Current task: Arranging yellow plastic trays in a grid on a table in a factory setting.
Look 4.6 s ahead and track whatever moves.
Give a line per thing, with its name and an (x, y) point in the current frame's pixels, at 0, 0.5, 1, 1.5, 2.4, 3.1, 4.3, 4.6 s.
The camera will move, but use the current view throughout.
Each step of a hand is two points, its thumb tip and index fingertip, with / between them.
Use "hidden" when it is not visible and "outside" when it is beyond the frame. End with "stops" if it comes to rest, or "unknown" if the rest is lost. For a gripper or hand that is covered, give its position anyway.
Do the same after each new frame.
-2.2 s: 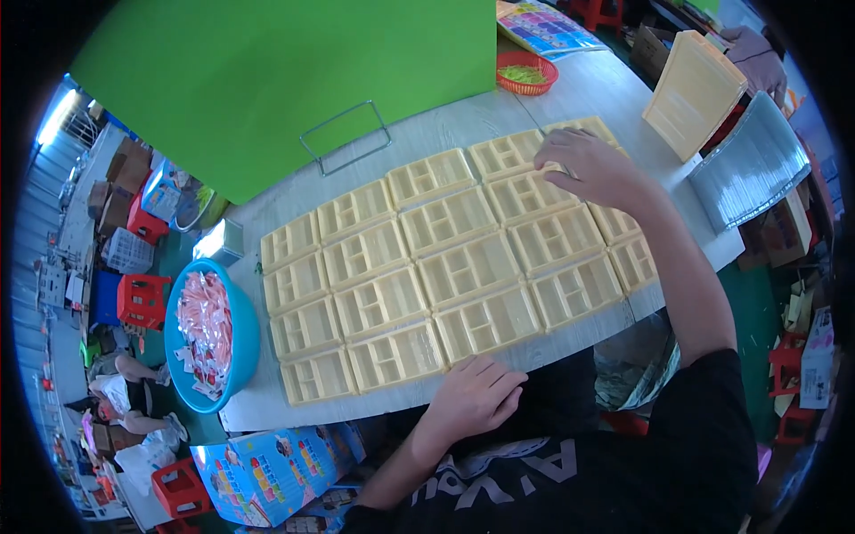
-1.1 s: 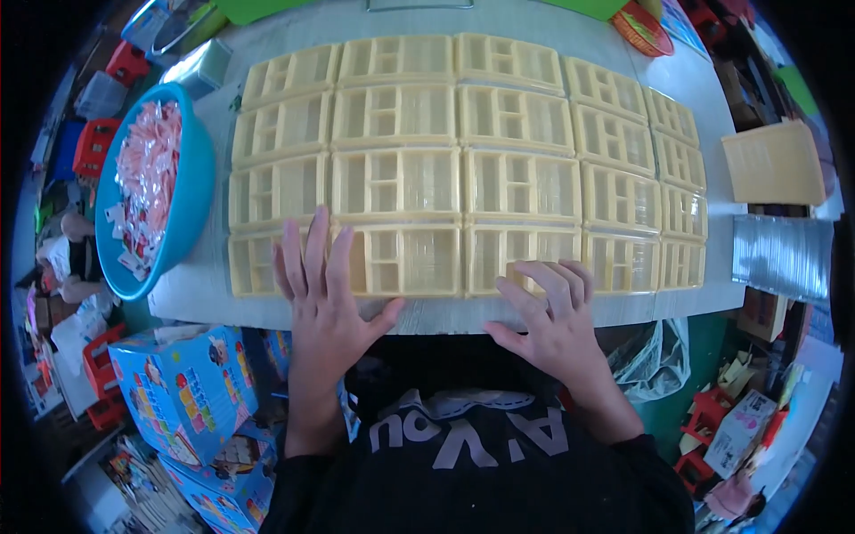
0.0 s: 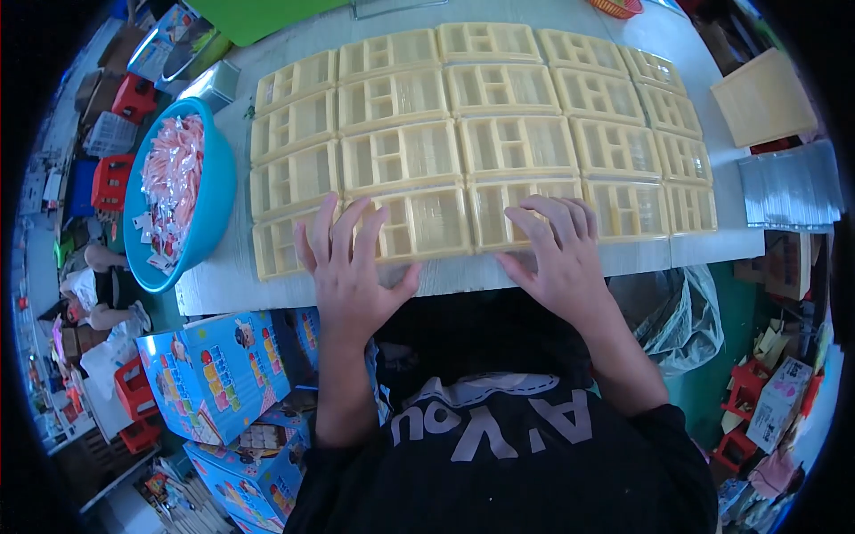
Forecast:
left hand: (413, 264)/(382, 215) (408, 257)/(382, 212) (434, 150)/(409, 111) (451, 147)/(426, 108) (454, 155)/(432, 111) (466, 170)/(443, 126) (456, 172)/(438, 130) (398, 221)/(381, 183)
right hand: (508, 259)/(516, 212) (512, 250)/(523, 199) (509, 125)/(508, 97) (507, 121)/(503, 96) (498, 99)/(496, 84) (469, 59)/(466, 46) (442, 66)/(433, 69) (415, 61)/(407, 62)

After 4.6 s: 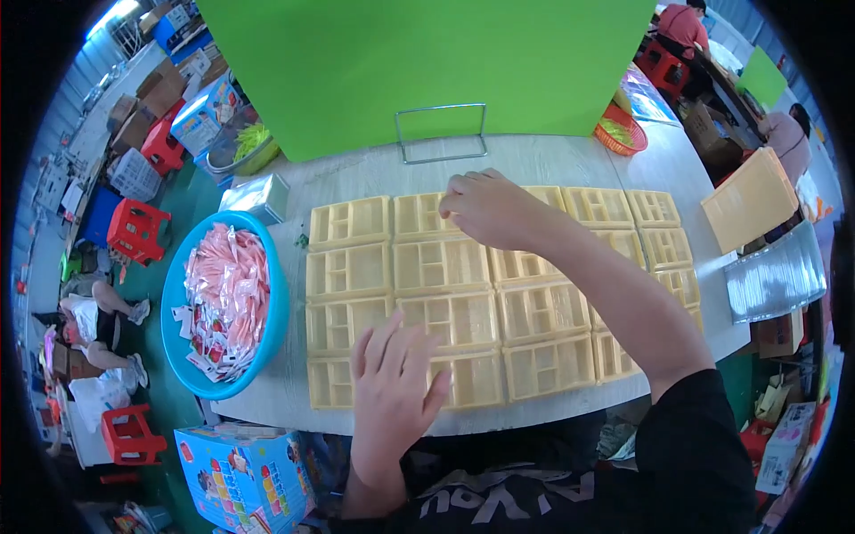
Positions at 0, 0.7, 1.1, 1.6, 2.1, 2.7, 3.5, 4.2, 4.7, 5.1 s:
left hand: (449, 376)/(437, 344) (399, 399)/(379, 385) (405, 394)/(388, 378) (410, 391)/(392, 374) (392, 391)/(377, 376) (392, 400)/(368, 380) (456, 417)/(445, 393) (535, 405)/(535, 393) (530, 405)/(527, 394) (527, 404)/(525, 389)
right hand: (460, 219)/(451, 217) (392, 227)/(383, 230) (398, 225)/(388, 228) (413, 217)/(387, 207) (595, 320)/(580, 281) (599, 432)/(597, 432) (593, 437)/(593, 433) (588, 382)/(586, 379) (637, 384)/(654, 382) (646, 403)/(661, 411)

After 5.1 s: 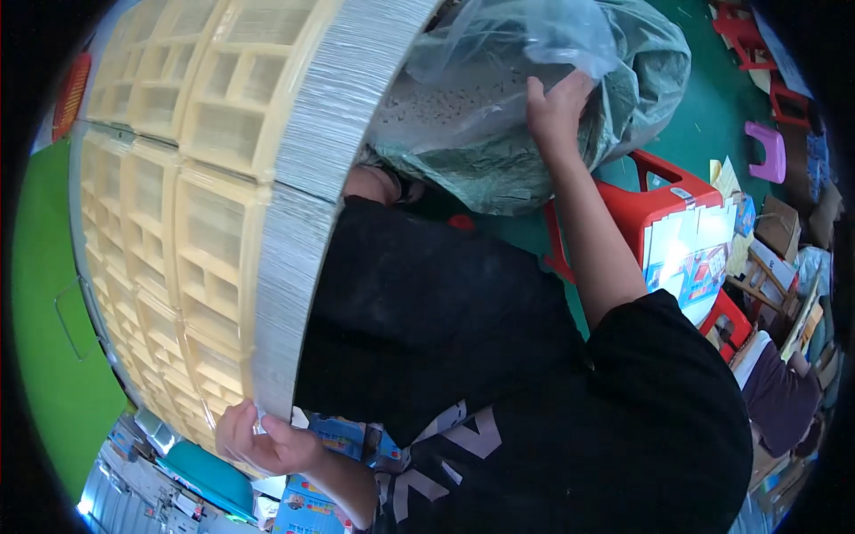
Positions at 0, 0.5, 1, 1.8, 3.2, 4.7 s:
clear plastic bag of small white pieces: (484, 83) (474, 86) (472, 90) (466, 132) (474, 145) (528, 160)
left hand: (261, 415)/(247, 403) (259, 420)/(245, 409) (262, 423)/(248, 410) (355, 379)/(350, 370) (405, 159)/(404, 156) (441, 135)/(446, 118)
right hand: (531, 78)/(568, 66) (372, 140)/(368, 131) (394, 128)/(396, 126) (502, 226)/(506, 223) (493, 236)/(491, 217) outside

